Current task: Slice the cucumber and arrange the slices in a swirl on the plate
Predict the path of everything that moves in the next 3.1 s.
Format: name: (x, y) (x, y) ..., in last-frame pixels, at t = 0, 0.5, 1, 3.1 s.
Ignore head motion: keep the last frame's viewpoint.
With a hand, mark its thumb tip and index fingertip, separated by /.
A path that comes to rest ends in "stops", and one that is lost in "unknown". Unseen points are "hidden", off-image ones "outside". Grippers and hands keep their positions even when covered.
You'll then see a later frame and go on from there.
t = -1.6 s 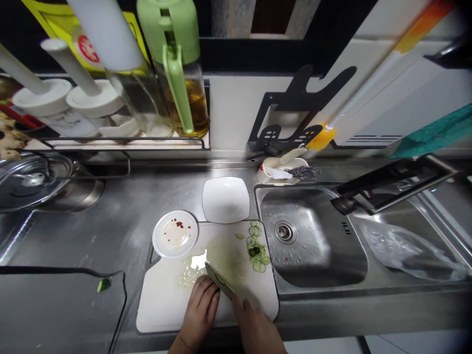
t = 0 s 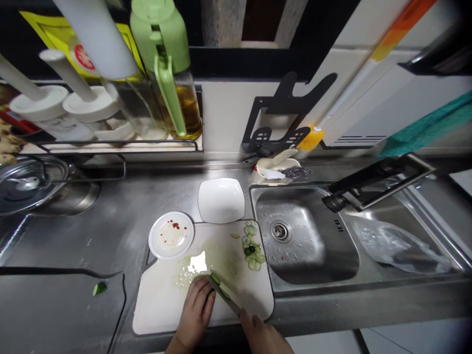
kitchen cleaver: (224, 292) (223, 289) (219, 282) (225, 295)

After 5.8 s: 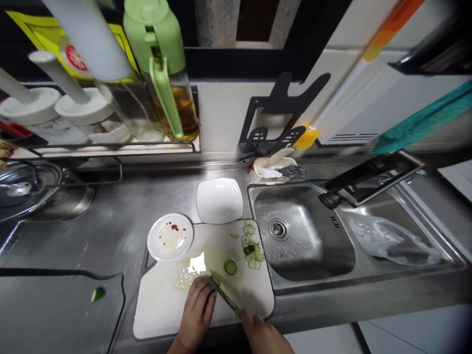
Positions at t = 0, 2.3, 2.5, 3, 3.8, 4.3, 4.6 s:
kitchen cleaver: (226, 296) (228, 299) (227, 298) (222, 290) (218, 283) (226, 291) (227, 298)
right hand: (262, 334)/(240, 320) (262, 339)/(242, 325) (262, 336)/(241, 324) (257, 329)/(237, 315) (248, 312)/(230, 303) (262, 334)/(238, 313) (263, 343)/(239, 318)

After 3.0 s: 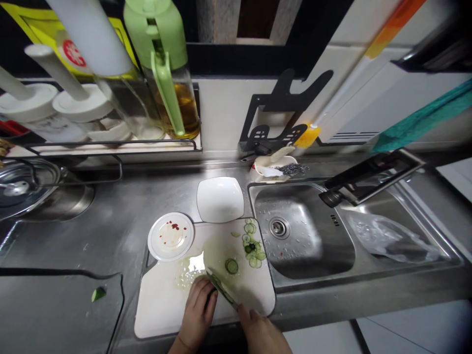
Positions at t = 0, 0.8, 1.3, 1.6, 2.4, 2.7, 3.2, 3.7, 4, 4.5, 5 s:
kitchen cleaver: (223, 289) (219, 282) (227, 290) (228, 297) (228, 295) (226, 293) (222, 287) (220, 283) (226, 293) (229, 300) (228, 299)
right hand: (259, 328)/(238, 313) (250, 310)/(232, 302) (264, 333)/(240, 311) (265, 341)/(241, 317) (262, 337)/(243, 324) (259, 329)/(240, 321) (252, 319)/(234, 310) (251, 313)/(233, 301) (263, 334)/(241, 316) (265, 342)/(245, 326) (264, 340)/(244, 328)

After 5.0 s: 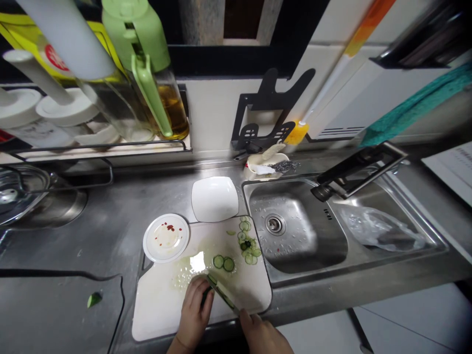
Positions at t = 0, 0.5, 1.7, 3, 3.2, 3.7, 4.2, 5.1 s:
kitchen cleaver: (225, 296) (222, 292) (217, 281) (225, 297) (223, 294) (218, 287) (214, 281) (226, 287)
large cucumber piece: (206, 292) (206, 292) (207, 292) (206, 293) (205, 292) (205, 293) (206, 293) (149, 297)
left hand: (209, 292)/(211, 283) (209, 292)/(210, 283) (209, 292)/(212, 282) (209, 292)/(211, 284) (208, 292)/(210, 283) (208, 291)/(210, 283) (210, 291)/(212, 283) (165, 288)/(158, 276)
right hand: (260, 334)/(241, 323) (256, 326)/(237, 316) (246, 308)/(231, 304) (260, 332)/(240, 323) (256, 328)/(237, 319) (246, 316)/(232, 311) (239, 305)/(227, 298) (264, 306)/(242, 283)

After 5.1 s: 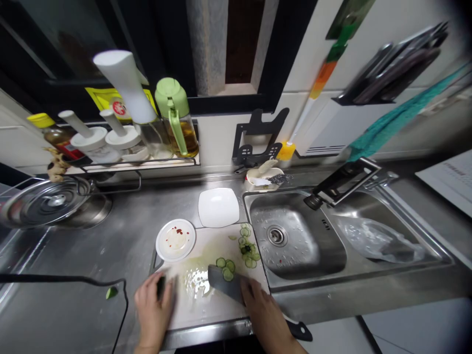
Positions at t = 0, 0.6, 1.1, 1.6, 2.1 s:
kitchen cleaver: (227, 284) (234, 297) (242, 299) (243, 300) (238, 296)
left hand: (174, 281)/(168, 271) (224, 267)/(224, 266) (214, 259)/(219, 255) (219, 263)/(221, 272) (208, 262)/(208, 272)
right hand: (261, 302)/(242, 282) (271, 321)/(248, 302) (274, 333)/(254, 312) (274, 332)/(254, 312) (268, 325)/(251, 316)

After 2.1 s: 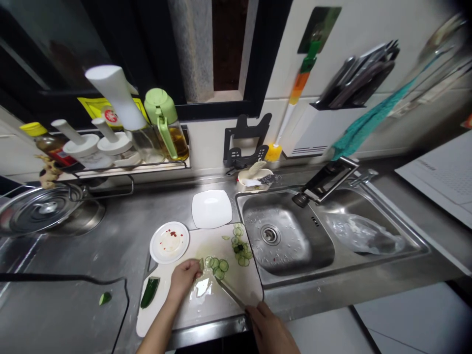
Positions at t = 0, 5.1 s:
thin cucumber slice: (202, 265) (193, 274)
left hand: (201, 262)/(201, 272) (188, 276)/(192, 280)

